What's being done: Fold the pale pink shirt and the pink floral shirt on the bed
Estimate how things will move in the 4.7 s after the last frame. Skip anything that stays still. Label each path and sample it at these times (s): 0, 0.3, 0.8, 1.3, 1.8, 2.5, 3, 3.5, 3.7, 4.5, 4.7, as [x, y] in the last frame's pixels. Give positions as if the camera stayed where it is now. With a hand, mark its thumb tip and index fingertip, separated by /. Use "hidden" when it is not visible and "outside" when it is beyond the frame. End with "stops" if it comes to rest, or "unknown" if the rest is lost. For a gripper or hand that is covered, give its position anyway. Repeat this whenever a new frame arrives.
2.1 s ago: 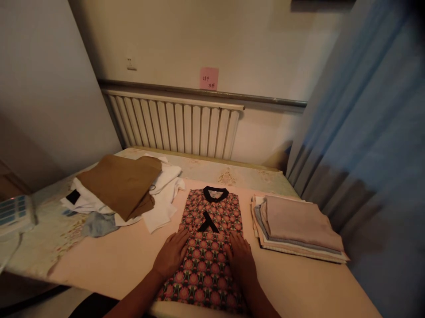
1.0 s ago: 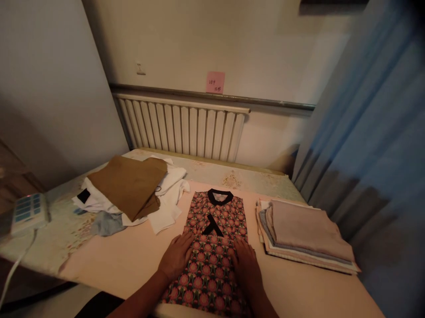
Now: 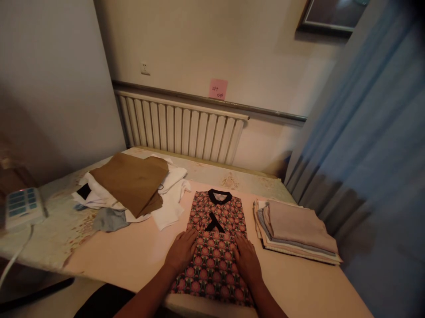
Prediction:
right hand: [235, 247]/[234, 236] [235, 248]/[234, 237] [235, 248]/[234, 237] [235, 248]/[234, 237] [235, 248]/[234, 237] [235, 248]/[234, 238] [237, 259]/[233, 244] [239, 263]/[241, 250] [240, 263]/[241, 250] [233, 251]/[236, 237] [234, 249]/[236, 236]

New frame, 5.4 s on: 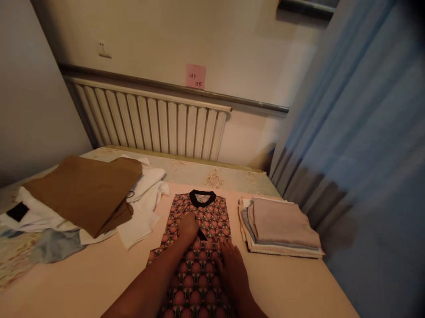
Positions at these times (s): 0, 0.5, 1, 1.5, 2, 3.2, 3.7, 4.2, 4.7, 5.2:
left hand: [195, 219]/[194, 219] [213, 226]/[215, 225] [206, 220]/[208, 221] [203, 217]/[202, 212] [200, 215]/[201, 213] [196, 213]/[197, 208] [198, 216]/[196, 207] [202, 223]/[203, 211] [209, 226]/[206, 217] [219, 236]/[212, 219]

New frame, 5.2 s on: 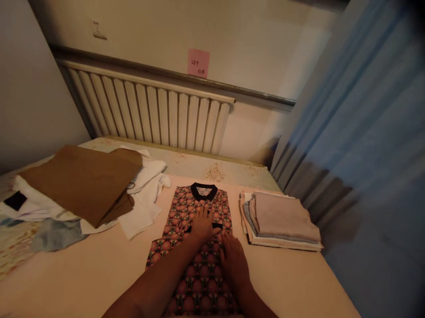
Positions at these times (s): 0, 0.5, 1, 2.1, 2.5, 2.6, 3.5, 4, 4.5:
left hand: [220, 228]/[213, 212] [226, 227]/[213, 208] [224, 222]/[214, 207] [206, 202]/[202, 205] [200, 205]/[199, 206] [197, 206]/[198, 206] [199, 225]/[200, 212] [165, 258]/[170, 242] [163, 259]/[168, 242]

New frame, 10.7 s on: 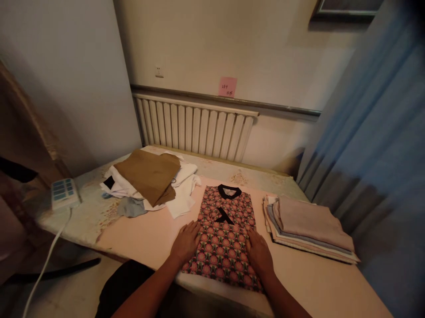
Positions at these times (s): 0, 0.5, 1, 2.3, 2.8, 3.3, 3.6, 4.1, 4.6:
left hand: [200, 235]/[202, 225] [200, 235]/[202, 225] [200, 235]/[202, 225] [200, 234]/[202, 225] [200, 234]/[202, 225] [198, 239]/[200, 227] [193, 270]/[199, 248] [186, 261]/[199, 247] [192, 245]/[203, 230]
right hand: [249, 241]/[246, 230] [251, 255]/[249, 241] [262, 279]/[262, 261] [269, 289]/[262, 272] [268, 289]/[263, 275] [267, 288]/[263, 273] [268, 289]/[262, 273] [270, 281]/[261, 261] [266, 265]/[254, 250]

